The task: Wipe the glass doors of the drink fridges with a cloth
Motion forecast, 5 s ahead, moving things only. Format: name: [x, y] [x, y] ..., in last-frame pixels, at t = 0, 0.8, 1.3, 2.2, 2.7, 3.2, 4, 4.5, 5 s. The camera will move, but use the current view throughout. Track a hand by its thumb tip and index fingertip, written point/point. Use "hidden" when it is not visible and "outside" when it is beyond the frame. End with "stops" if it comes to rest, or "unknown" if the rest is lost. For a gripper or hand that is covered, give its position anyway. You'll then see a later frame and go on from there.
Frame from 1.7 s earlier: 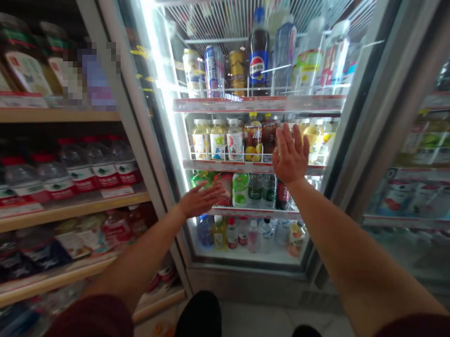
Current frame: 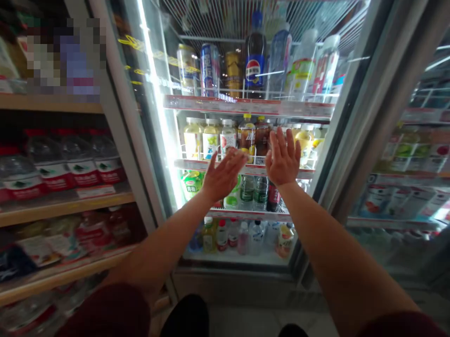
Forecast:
small pale wiping cloth: [237, 157] [245, 203] [239, 193] [189, 138] [186, 131] [192, 133] [239, 188] [242, 183] [252, 189]
left hand: [233, 174]/[247, 159] [236, 207]/[253, 202] [231, 200]/[248, 192] [205, 161]/[202, 140] [202, 152]/[198, 131] [205, 154]/[204, 132] [232, 197]/[249, 192] [234, 194]/[252, 187] [241, 194]/[260, 190]

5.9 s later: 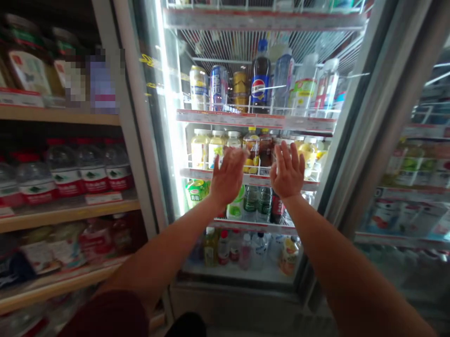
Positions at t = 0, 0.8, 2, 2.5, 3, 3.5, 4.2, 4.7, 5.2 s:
small pale wiping cloth: [237, 155] [216, 168] [190, 136] [211, 164] [226, 192] [207, 210] [187, 162] [223, 175] [243, 195]
left hand: [240, 174]/[246, 155] [216, 184]/[228, 169] [203, 151]/[200, 134] [215, 182]/[221, 164] [228, 217]/[244, 209] [211, 219]/[218, 206] [197, 176]/[194, 159] [222, 189]/[234, 176] [237, 205]/[256, 200]

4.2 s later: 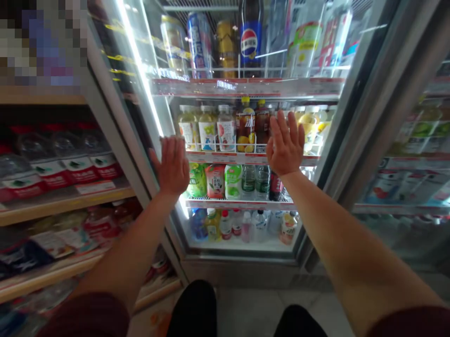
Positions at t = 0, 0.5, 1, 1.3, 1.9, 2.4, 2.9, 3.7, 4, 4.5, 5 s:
small pale wiping cloth: [172, 143] [214, 156] [237, 176] [189, 104] [219, 138] [208, 126] [185, 132] [248, 184] [238, 161] [222, 112] [185, 72]
left hand: [185, 159]/[179, 140] [214, 171]/[226, 156] [232, 186]/[251, 179] [212, 131]/[206, 105] [225, 158]/[229, 137] [219, 147]/[219, 125] [200, 155]/[197, 133] [242, 195]/[259, 190] [239, 177]/[252, 162] [230, 138]/[235, 112] [204, 107]/[199, 71]

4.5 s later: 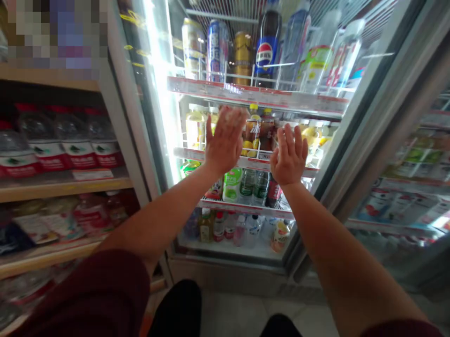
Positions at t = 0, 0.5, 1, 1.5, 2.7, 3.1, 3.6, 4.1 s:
small pale wiping cloth: [233, 116] [203, 74] [196, 82] [177, 94] [208, 144] [209, 111] [243, 199] [231, 194]
left hand: [237, 142]/[245, 118] [216, 109]/[216, 76] [210, 115]/[207, 86] [191, 125]/[185, 100] [222, 166]/[217, 142] [231, 133]/[218, 106] [211, 187]/[211, 169] [205, 184]/[206, 168]
right hand: [277, 150]/[278, 130] [277, 151]/[278, 128] [278, 151]/[279, 131] [278, 152]/[278, 132] [277, 154]/[277, 132] [277, 168]/[271, 150] [252, 205]/[235, 200] [243, 202]/[227, 194]

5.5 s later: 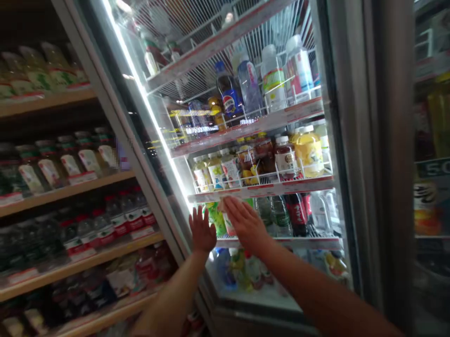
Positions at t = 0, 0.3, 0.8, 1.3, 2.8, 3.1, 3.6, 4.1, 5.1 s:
small pale wiping cloth: [226, 205] [246, 177] [247, 176] [253, 200] [270, 215] [261, 248] [232, 234] [225, 223] [238, 253]
left hand: [211, 222]/[206, 209] [215, 222]/[208, 210] [220, 223]/[216, 205] stops
right hand: [233, 220]/[221, 205] [259, 198]/[245, 180] [257, 197]/[249, 178] [266, 220]/[253, 204] [285, 232]/[270, 218] [279, 255]/[260, 244] [245, 237]/[229, 229] [236, 228]/[222, 221] [246, 261]/[233, 257]

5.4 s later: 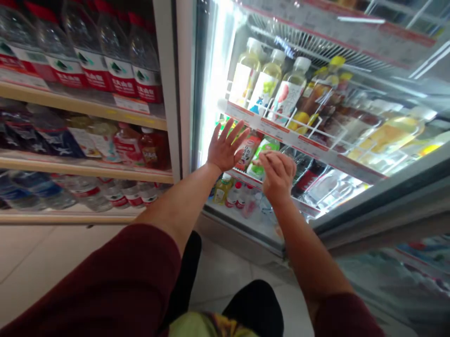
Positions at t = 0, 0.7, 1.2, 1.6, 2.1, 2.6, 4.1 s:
small pale wiping cloth: [264, 158] [288, 160] [399, 97] [323, 167] [348, 128] [360, 106] [273, 174]
left hand: [242, 151]/[249, 131] [241, 151]/[249, 130] [240, 150]/[246, 133] [301, 104]/[328, 75] [302, 104]/[333, 72] [300, 105]/[332, 73] [300, 105]/[327, 74]
right hand: [266, 170]/[258, 157] [292, 170]/[288, 154] [397, 115]/[415, 77] [327, 175]/[318, 161] [351, 141]/[336, 125] [366, 121]/[348, 101] [275, 184]/[261, 178]

